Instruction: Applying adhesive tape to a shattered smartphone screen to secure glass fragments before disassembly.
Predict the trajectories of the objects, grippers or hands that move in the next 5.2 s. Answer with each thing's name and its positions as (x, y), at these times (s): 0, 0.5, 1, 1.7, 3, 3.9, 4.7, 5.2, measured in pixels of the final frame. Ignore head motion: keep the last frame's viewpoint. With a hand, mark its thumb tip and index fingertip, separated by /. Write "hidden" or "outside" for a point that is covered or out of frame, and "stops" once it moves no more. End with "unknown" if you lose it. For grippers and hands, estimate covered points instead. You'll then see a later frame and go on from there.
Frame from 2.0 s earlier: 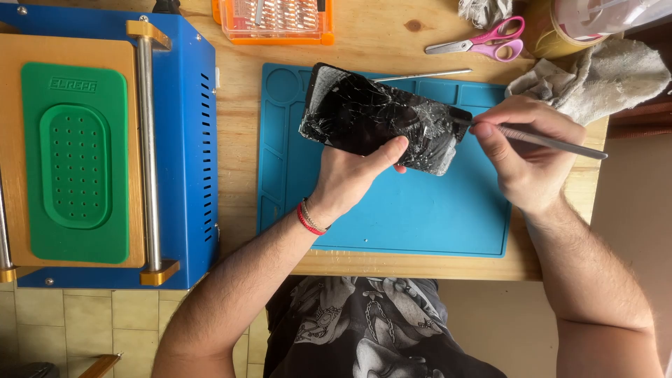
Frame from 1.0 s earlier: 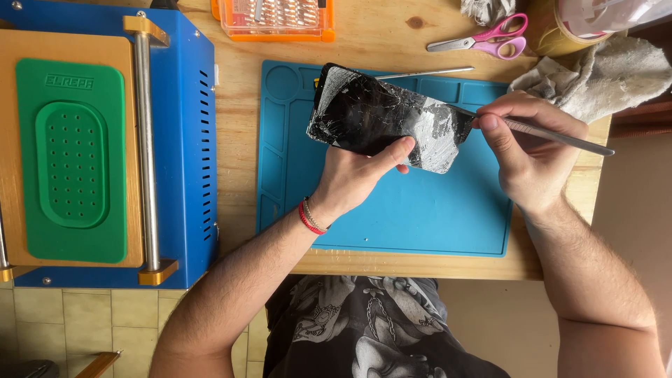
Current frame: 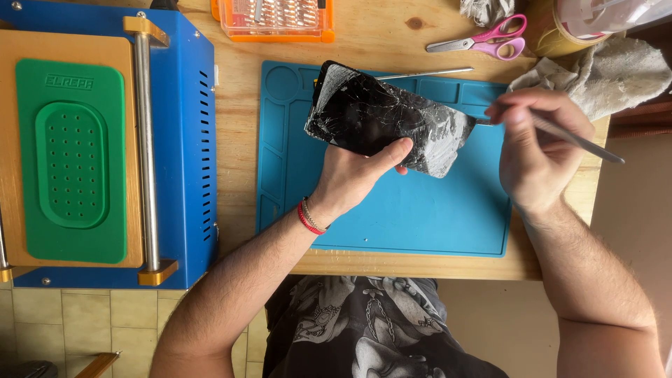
shattered black smartphone: (387, 119) (396, 130) (402, 135) (408, 145) (419, 133) (432, 175) stops
metal tweezers: (553, 130) (500, 148) (504, 145) (503, 149) (502, 143) (505, 172) stops
left hand: (409, 145)/(405, 140) (415, 159)/(408, 136) (427, 156)/(415, 155) (426, 173)/(416, 168) (411, 139)/(386, 173) (404, 128)/(406, 145) (397, 122)/(393, 130) (391, 130)/(393, 133)
right hand: (514, 106)/(505, 102) (454, 131)/(455, 139) (457, 117)/(456, 134) (456, 124)/(453, 133) (469, 117)/(454, 127) (436, 146)/(474, 177) (444, 156)/(467, 181) (443, 154)/(464, 179)

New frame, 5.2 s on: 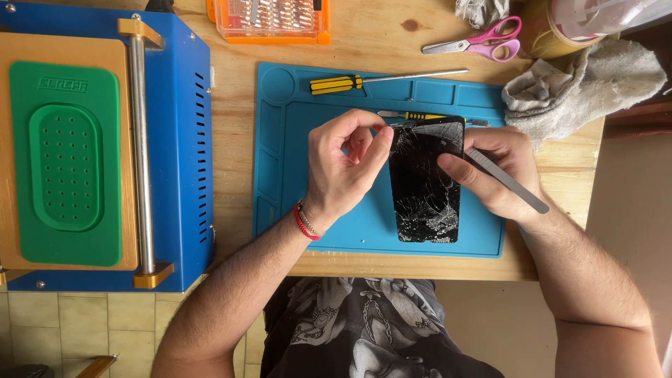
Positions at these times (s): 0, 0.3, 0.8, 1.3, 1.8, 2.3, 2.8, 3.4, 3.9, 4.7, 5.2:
metal tweezers: (499, 174) (497, 175) (491, 178) (490, 179) (491, 179) (491, 177) (489, 183) (492, 186) (504, 181) (497, 177) (500, 177)
left hand: (387, 131)/(389, 134) (382, 133)/(389, 134) (374, 138)/(388, 140) (379, 137)/(390, 138) (380, 137)/(390, 136) (375, 139)/(387, 134) (382, 137)/(391, 142) (386, 140)/(389, 146) (394, 136)/(381, 158) (381, 123)/(381, 135) (397, 124)/(390, 121)

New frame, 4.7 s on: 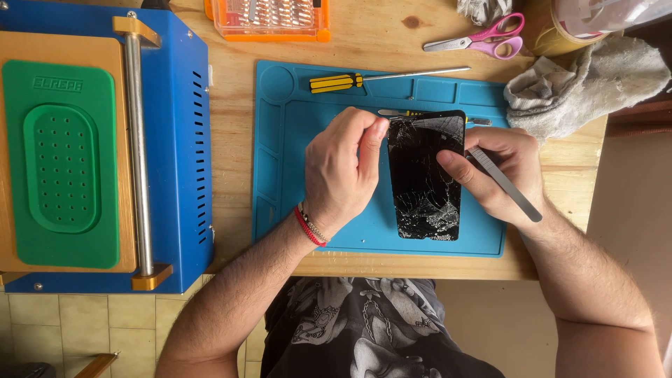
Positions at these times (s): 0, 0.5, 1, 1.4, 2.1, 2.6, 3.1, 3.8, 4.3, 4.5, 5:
shattered black smartphone: (426, 174) (428, 175) (425, 180) (422, 185) (427, 178) (428, 144) (386, 154) (372, 165) (375, 161) (374, 159) (376, 155)
metal tweezers: (499, 176) (501, 176) (496, 178) (493, 180) (502, 176) (512, 149) (473, 133) (465, 130) stops
clear plastic bottle: (610, 14) (610, 14) (610, 14) (610, 14) (610, 14) (610, 14) (610, 14) outside outside (653, 15) (645, 9)
left hand: (380, 122)/(381, 134) (397, 123)/(390, 120) (374, 114)/(384, 128) (393, 126)/(386, 136) (365, 113)/(377, 91) (418, 157)/(414, 152) (376, 147)/(372, 149) (371, 154)/(367, 139) (377, 160)/(365, 142) (382, 160)/(363, 141) (384, 149)/(367, 139)
right hand: (438, 147)/(463, 174) (439, 148)/(462, 174) (436, 154)/(458, 177) (432, 160)/(453, 181) (439, 155)/(457, 175) (462, 124)/(462, 138) (471, 117)/(463, 115) (582, 11)/outside outside outside (660, 3)/(661, 18)

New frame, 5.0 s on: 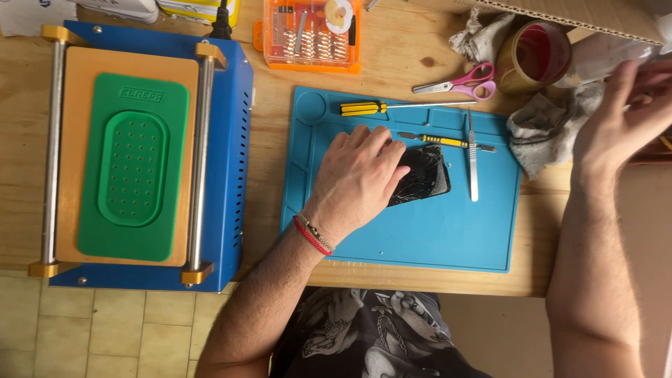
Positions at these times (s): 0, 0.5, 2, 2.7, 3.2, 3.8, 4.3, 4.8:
roll of brown packing tape: (533, 57) (546, 65) (424, 210) (425, 198) (425, 203) (434, 204) (428, 204) (428, 208)
left hand: (406, 168)/(392, 158) (413, 158)/(411, 148) (446, 184)/(443, 155) (434, 177)/(425, 168) (431, 179)/(430, 179) (422, 173)/(427, 176) (424, 172)/(426, 177) (412, 172)/(432, 180)
right hand: (633, 60)/(634, 72) (544, 91)/(561, 85) (445, 221)/(440, 222) (449, 214)/(451, 205) (458, 208)/(458, 213) (483, 206)/(465, 225) (460, 207)/(462, 211) (454, 205)/(458, 214)

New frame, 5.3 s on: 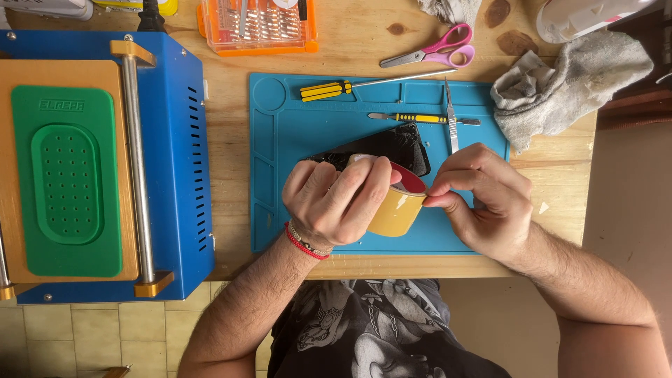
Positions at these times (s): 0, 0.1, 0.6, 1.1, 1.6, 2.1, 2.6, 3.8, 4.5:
roll of brown packing tape: (388, 195) (389, 195) (393, 172) (442, 186) (397, 166) (409, 178) (408, 181) (401, 169) (412, 155)
left hand: (377, 161)/(384, 164) (368, 159)/(385, 163) (365, 183)/(374, 167) (455, 242)/(431, 197) (423, 180)/(404, 192) (417, 190)/(402, 212) (412, 188)/(400, 208) (394, 178)/(403, 188) (413, 168)/(410, 167)
right hand: (424, 189)/(432, 192) (424, 188)/(431, 193) (415, 231)/(440, 141) (449, 174)/(452, 164) (438, 212)/(424, 181) (434, 206)/(425, 209) (432, 207)/(424, 211) (434, 205)/(420, 191) (419, 199)/(427, 181)

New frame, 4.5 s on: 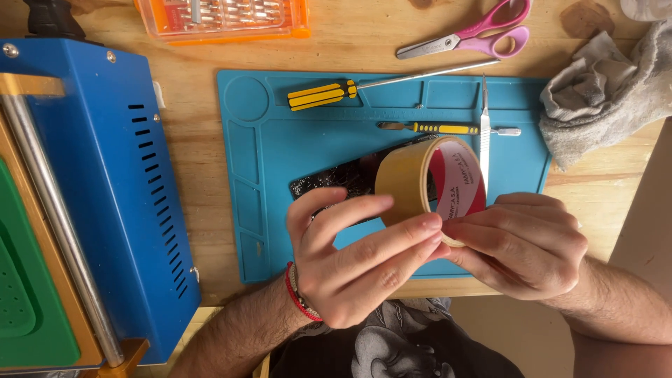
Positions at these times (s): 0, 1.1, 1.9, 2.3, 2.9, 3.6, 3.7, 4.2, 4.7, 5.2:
roll of brown packing tape: (433, 191) (448, 186) (439, 184) (456, 191) (450, 189) (440, 207) (449, 207) (478, 184) (486, 186) (556, 162)
left hand: (440, 240)/(437, 238) (426, 235)/(445, 241) (422, 237)/(430, 240) (396, 242)/(420, 254) (417, 233)/(428, 235) (362, 217)/(384, 226) (351, 212)/(381, 227) (425, 229)/(392, 217) (412, 207)/(414, 221) (340, 206)/(345, 210)
right hand: (439, 251)/(450, 228) (430, 249)/(459, 228) (421, 243)/(447, 224) (425, 246)/(461, 233) (420, 241)/(450, 224) (413, 267)/(460, 242) (414, 269)/(468, 248) (430, 239)/(494, 229) (433, 238)/(505, 225) (505, 212)/(577, 196)

